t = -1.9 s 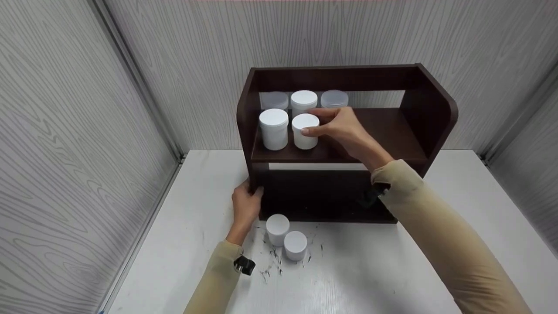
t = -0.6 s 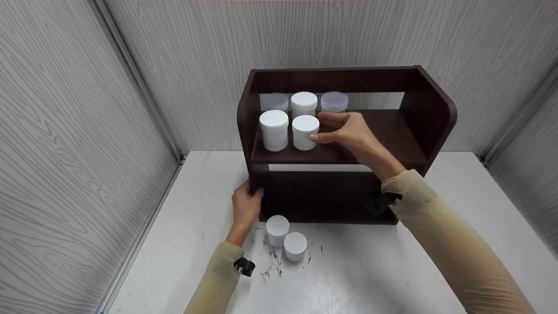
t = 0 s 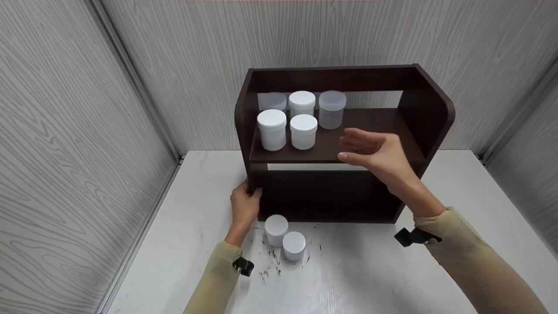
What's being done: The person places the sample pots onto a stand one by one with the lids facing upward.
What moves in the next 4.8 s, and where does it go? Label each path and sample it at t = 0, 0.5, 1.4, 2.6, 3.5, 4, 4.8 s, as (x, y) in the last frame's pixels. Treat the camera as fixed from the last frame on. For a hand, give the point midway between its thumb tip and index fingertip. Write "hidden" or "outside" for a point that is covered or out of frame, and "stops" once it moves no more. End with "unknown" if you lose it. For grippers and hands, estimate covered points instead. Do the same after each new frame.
right hand: (338, 139) (364, 174) (352, 222) (298, 236) (291, 238) stops

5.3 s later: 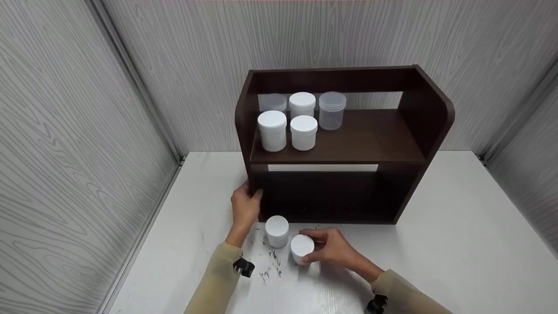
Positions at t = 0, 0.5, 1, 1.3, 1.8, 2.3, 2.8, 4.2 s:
short white lidded sample pot: (303, 249) (309, 246) (316, 240) (321, 236) (327, 226) (335, 212) (340, 196) (342, 142)
right hand: (298, 240) (305, 237) (312, 230) (316, 226) (323, 217) (331, 202) (336, 186) (338, 130)

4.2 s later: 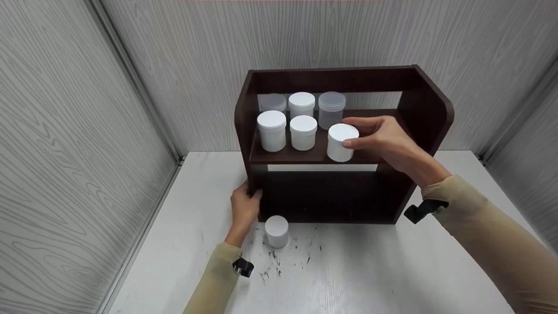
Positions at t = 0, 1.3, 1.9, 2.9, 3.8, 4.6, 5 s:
short white lidded sample pot: (342, 142) (334, 132) stops
right hand: (337, 130) (327, 120) (327, 119) (345, 121) (376, 166) (375, 222) (355, 232)

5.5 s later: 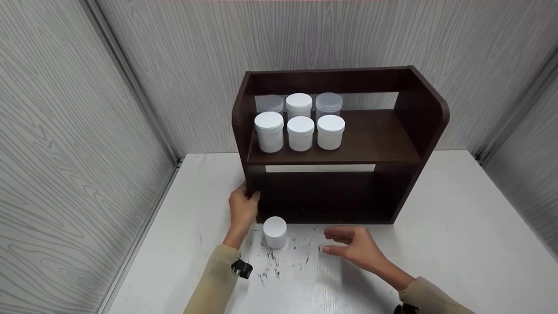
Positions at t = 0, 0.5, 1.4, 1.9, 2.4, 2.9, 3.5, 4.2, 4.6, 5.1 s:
tall white lidded sample pot: (275, 232) (275, 232) (275, 232) (276, 232) (291, 237) (296, 240) (298, 241) (302, 244) (308, 242) (318, 240)
right hand: (320, 235) (296, 227) (276, 221) (274, 223) (290, 228) (294, 231) (294, 232) (299, 234) (305, 233) (316, 230)

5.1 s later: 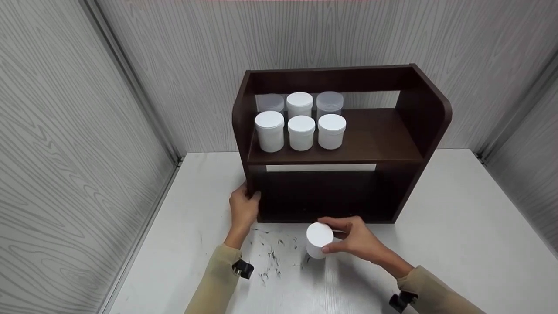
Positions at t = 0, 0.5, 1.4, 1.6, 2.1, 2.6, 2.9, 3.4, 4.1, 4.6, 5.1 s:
tall white lidded sample pot: (319, 240) (326, 238) (341, 220) (345, 215) (356, 193) (367, 165) (369, 150) (369, 132) (364, 123) stops
right hand: (316, 230) (323, 228) (339, 209) (343, 204) (355, 182) (366, 151) (369, 135) (368, 116) (362, 106) stops

